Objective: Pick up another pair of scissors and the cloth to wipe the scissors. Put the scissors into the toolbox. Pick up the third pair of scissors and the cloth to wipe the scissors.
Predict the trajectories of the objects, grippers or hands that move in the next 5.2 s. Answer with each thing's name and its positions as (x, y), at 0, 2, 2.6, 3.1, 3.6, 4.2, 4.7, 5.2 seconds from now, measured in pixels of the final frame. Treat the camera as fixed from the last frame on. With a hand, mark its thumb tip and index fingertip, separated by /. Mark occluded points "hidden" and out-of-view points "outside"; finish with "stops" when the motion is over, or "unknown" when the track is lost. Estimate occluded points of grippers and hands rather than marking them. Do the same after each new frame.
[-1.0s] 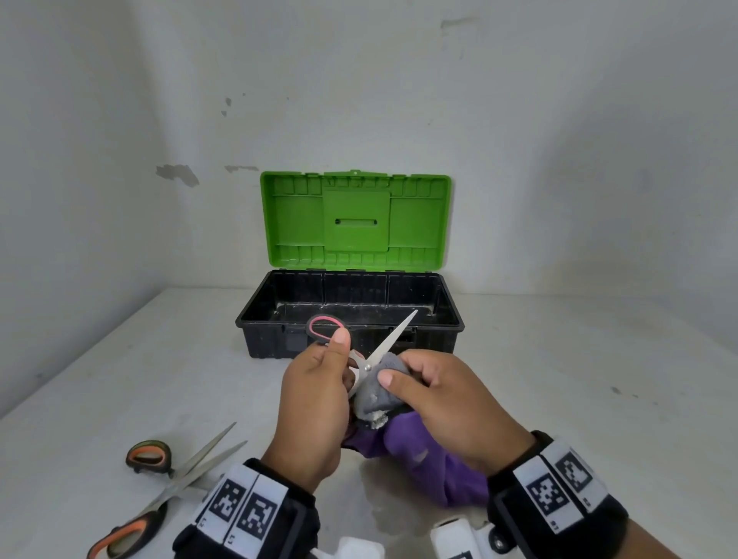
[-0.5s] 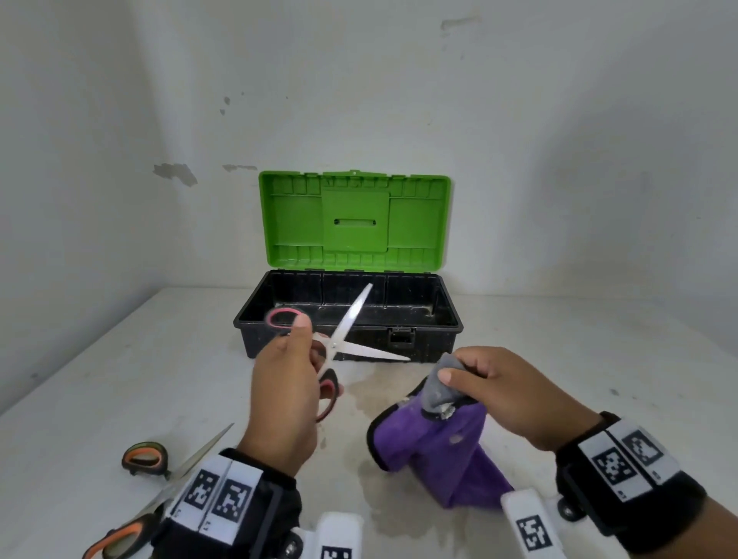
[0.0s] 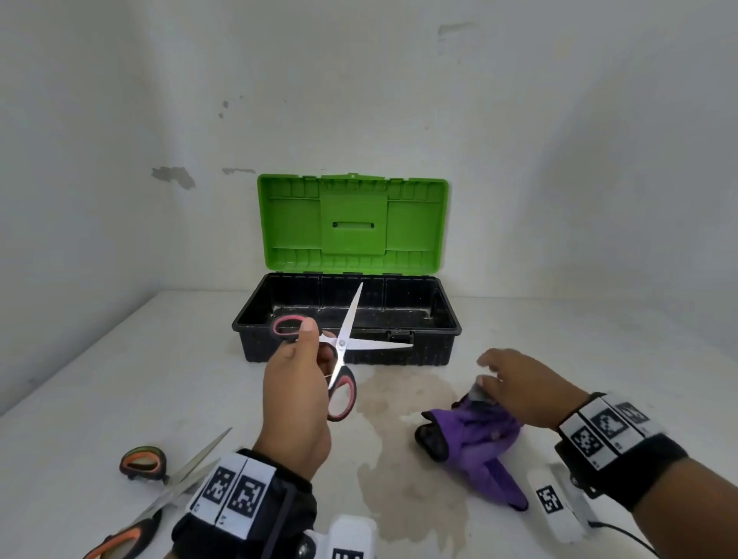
pink-handled scissors: (341, 343) hidden hidden (322, 336) hidden hidden hidden hidden
purple and grey cloth: (473, 444) (480, 422) stops

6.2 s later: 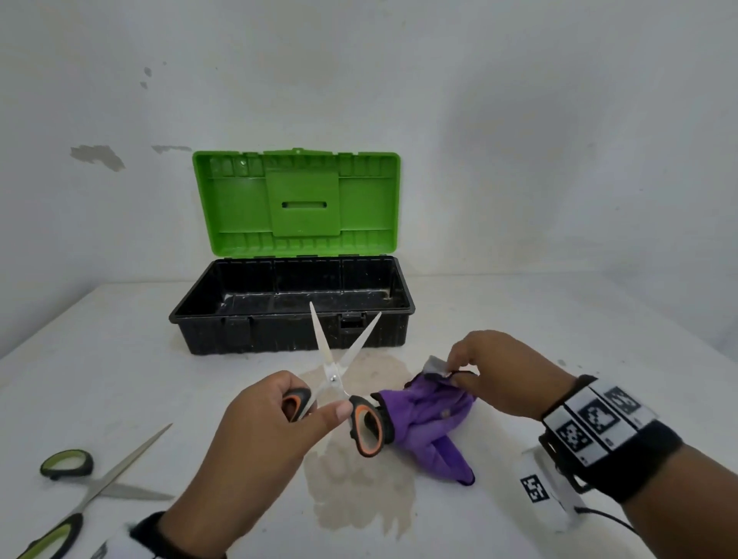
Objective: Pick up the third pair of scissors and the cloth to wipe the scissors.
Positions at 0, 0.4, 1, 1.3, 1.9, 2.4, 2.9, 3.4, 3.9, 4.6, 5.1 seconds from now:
purple and grey cloth: (427, 417) (427, 410) (378, 446) (356, 458) (350, 473) (352, 471) (345, 479) (346, 464) (360, 444) (383, 428) (338, 459)
orange-handled scissors: (334, 377) (315, 361) (267, 366) (268, 363) (278, 369) (284, 367) (272, 369) (262, 372) (264, 374) (267, 381) (274, 364)
left hand: (353, 397)/(309, 416) (337, 380)/(285, 402) (293, 388)/(245, 406) (300, 391)/(248, 404) (305, 400)/(250, 409) (313, 398)/(258, 403) (303, 401)/(246, 408) (294, 410)/(228, 417) (296, 413)/(225, 419) (294, 422)/(231, 421) (308, 388)/(243, 391)
right hand: (449, 374)/(444, 371) (426, 335)/(443, 341) (340, 338)/(342, 338) (301, 359)/(298, 357) (298, 362)/(299, 362) (310, 351)/(311, 359) (298, 358)/(299, 365) (301, 347)/(308, 354) (316, 330)/(325, 338) (348, 304)/(354, 315) (292, 349)/(294, 356)

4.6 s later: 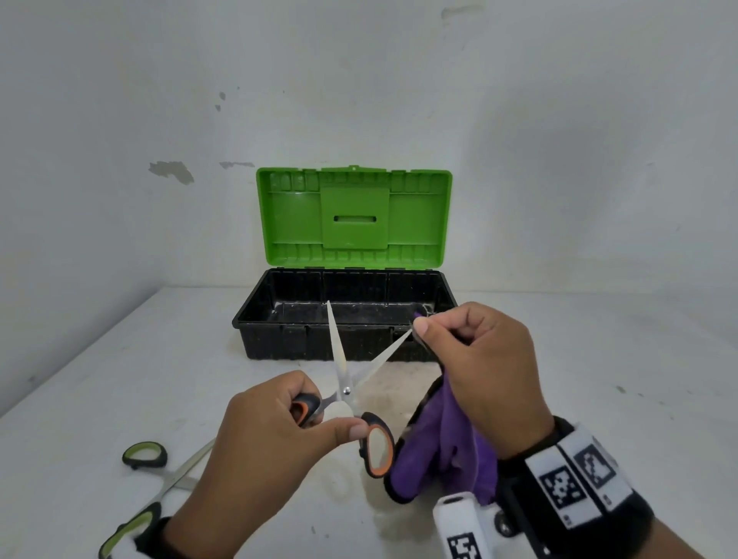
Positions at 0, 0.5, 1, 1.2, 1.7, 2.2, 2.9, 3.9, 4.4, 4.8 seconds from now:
purple and grey cloth: (444, 444) (400, 472) (417, 463) (410, 462) (412, 456) (430, 455) (418, 470) (429, 455) (440, 442) (449, 432)
orange-handled scissors: (346, 390) (352, 374) (352, 382) (350, 378) (345, 376) (337, 368) (360, 365) (363, 378) (360, 378) (358, 384)
left hand: (376, 432)/(311, 426) (383, 399)/(324, 398) (376, 416)/(319, 411) (373, 417)/(321, 410) (368, 422)/(315, 411) (362, 399)/(294, 402) (386, 397)/(315, 392) (389, 416)/(317, 410) (384, 418)/(320, 416) (381, 422)/(309, 413)
right hand: (418, 320)/(425, 331) (366, 360)/(369, 368) (397, 334)/(402, 348) (387, 341)/(392, 354) (391, 334)/(395, 346) (405, 340)/(413, 344) (380, 358)/(394, 369) (397, 347)/(410, 359) (423, 321)/(431, 334) (440, 310)/(444, 324)

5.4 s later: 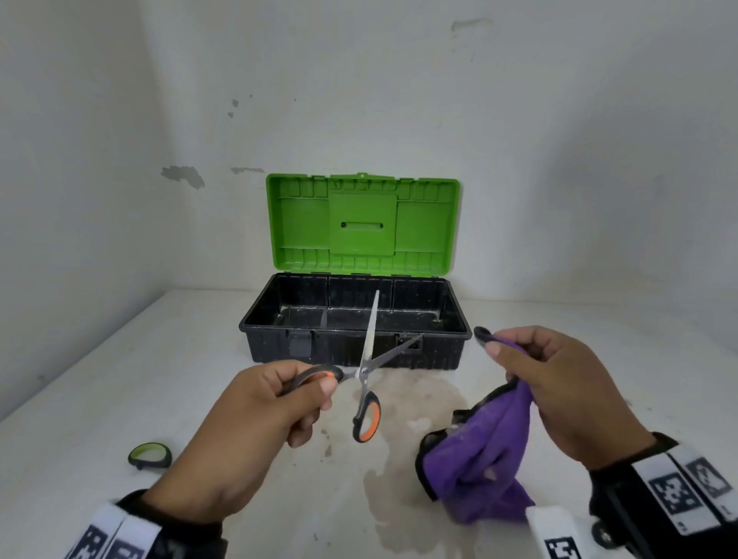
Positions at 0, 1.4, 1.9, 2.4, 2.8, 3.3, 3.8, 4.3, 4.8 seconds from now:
purple and grey cloth: (482, 452) (412, 442) (406, 448) (412, 447) (409, 448) (421, 450) (434, 434) (395, 468) (414, 464)
orange-handled scissors: (364, 369) (362, 359) (364, 367) (362, 368) (355, 372) (355, 378) (351, 377) (356, 356) (366, 360)
left hand: (337, 383)/(331, 405) (329, 312)/(342, 346) (334, 321)/(344, 354) (332, 322)/(340, 357) (325, 326)/(333, 363) (322, 330)/(327, 367) (322, 329)/(330, 365) (348, 336)/(358, 357) (361, 347)/(369, 358)
right hand: (489, 347)/(490, 344) (389, 339)/(397, 352) (379, 351)/(385, 367) (394, 337)/(398, 353) (388, 340)/(395, 358) (399, 336)/(405, 354) (422, 310)/(424, 324) (365, 356)/(373, 371) (386, 341)/(395, 362)

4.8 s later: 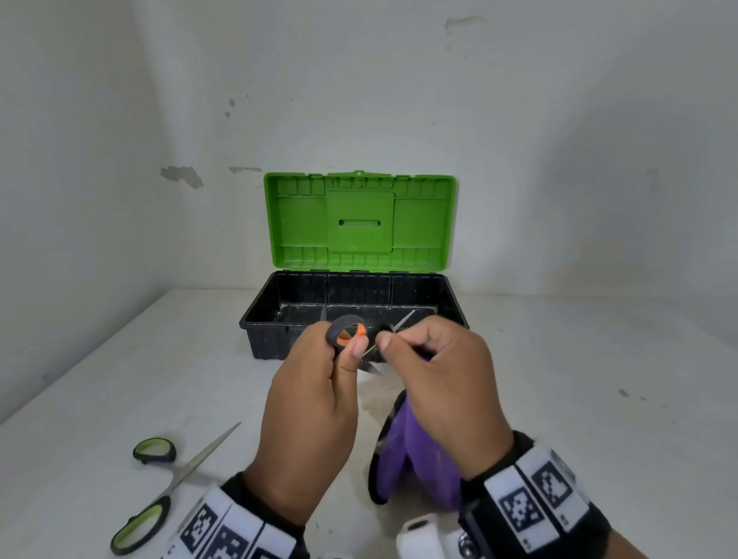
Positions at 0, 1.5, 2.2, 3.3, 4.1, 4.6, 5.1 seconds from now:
purple and grey cloth: (412, 452) (441, 422) (425, 452) (427, 446) (445, 421) (441, 453) (438, 462)
orange-handled scissors: (364, 352) (340, 361) (351, 364) (346, 371) (350, 375) (355, 340) (357, 349)
left hand: (359, 339)/(367, 349) (312, 315)/(323, 347) (326, 311)/(330, 352) (324, 322)/(323, 365) (328, 323)/(325, 366) (340, 357)/(347, 357) (358, 358)/(355, 356)
right hand: (384, 334)/(393, 354) (426, 313)/(430, 314) (375, 356)/(389, 363) (395, 333)/(401, 343) (438, 308)/(440, 319) (409, 352)/(412, 363) (385, 355)/(394, 386)

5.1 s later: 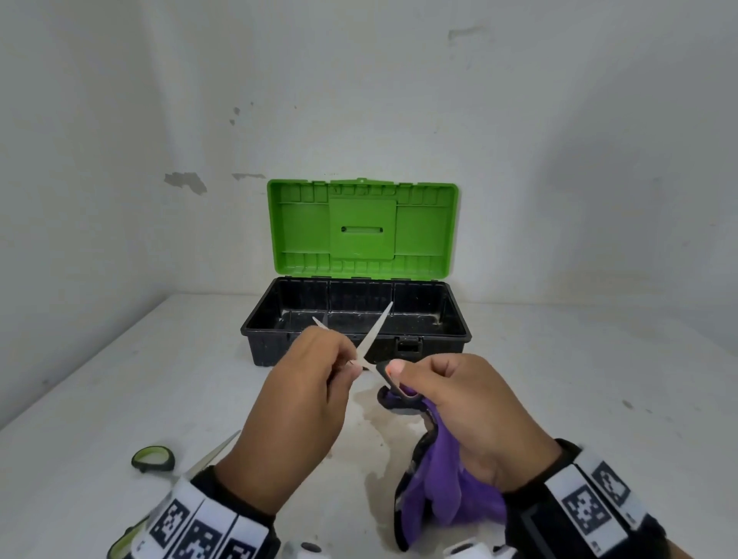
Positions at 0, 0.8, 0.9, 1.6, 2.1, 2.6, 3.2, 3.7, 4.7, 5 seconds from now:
purple and grey cloth: (441, 475) (469, 462) (476, 450) (423, 461) (426, 463) (426, 457) (434, 460) (441, 454) (413, 462) (417, 455)
orange-handled scissors: (360, 358) (348, 342) (356, 347) (366, 362) (368, 364) (369, 362) (372, 367) (368, 368) (364, 368) (362, 368)
left hand: (360, 367)/(357, 365) (380, 374)/(307, 376) (385, 379)/(314, 378) (401, 401)/(332, 391) (402, 399)/(335, 392) (404, 403)/(334, 394) (406, 405)/(334, 398) (400, 406)/(330, 403) (381, 392)/(328, 397) (379, 390)/(325, 398)
right hand: (387, 365)/(396, 396) (437, 387)/(448, 369) (451, 355)/(460, 343) (389, 347)/(400, 360) (401, 335)/(408, 351) (401, 335)/(410, 348) (412, 335)/(420, 350) (421, 323)/(428, 337) (394, 338)/(401, 357) (404, 330)/(410, 348)

